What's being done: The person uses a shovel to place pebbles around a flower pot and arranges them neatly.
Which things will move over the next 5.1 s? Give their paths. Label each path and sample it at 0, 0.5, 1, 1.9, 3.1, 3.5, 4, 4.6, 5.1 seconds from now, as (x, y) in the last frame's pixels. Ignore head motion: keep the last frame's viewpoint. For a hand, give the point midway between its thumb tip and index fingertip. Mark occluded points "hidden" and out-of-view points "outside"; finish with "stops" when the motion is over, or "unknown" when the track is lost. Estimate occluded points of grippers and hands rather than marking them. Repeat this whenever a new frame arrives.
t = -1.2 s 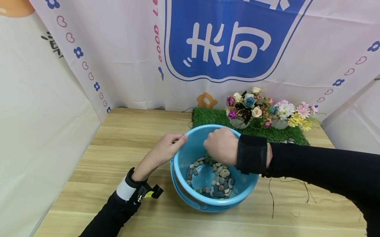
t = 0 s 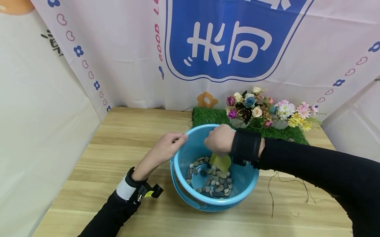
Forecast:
yellow toy shovel: (221, 161) (219, 162) (217, 164) (213, 170) (211, 177) (210, 175) (211, 172) (215, 168) (220, 163)
scoopful of pebbles: hidden hidden hidden (205, 184) (200, 188) (199, 187) (199, 186) (199, 182) (202, 173)
right hand: (212, 149) (212, 149) (214, 151) (216, 158) (218, 168) (217, 164) (220, 161) (227, 158) (232, 156)

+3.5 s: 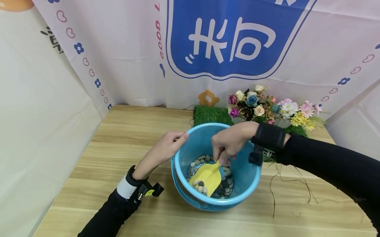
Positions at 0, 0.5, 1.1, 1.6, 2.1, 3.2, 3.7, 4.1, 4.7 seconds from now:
yellow toy shovel: (211, 174) (212, 171) (216, 168) (221, 163) (229, 152) (253, 125) (261, 128) (262, 140) (264, 150)
scoopful of pebbles: (200, 187) (200, 185) (200, 181) (203, 173) (209, 156) (234, 120) (245, 122) (248, 133) (253, 143)
right hand: (218, 163) (222, 161) (229, 158) (234, 155) (240, 148) (265, 129) (272, 136) (269, 147) (267, 158)

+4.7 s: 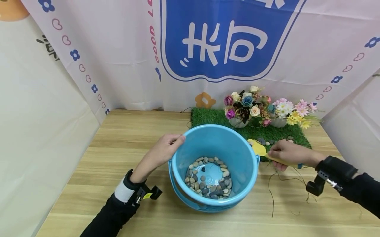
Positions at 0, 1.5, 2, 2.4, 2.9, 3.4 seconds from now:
yellow toy shovel: (261, 150) (255, 148) (257, 153) (265, 158) (274, 155) (273, 158)
right hand: (264, 158) (253, 153) (259, 158) (266, 165) (271, 168) (273, 170)

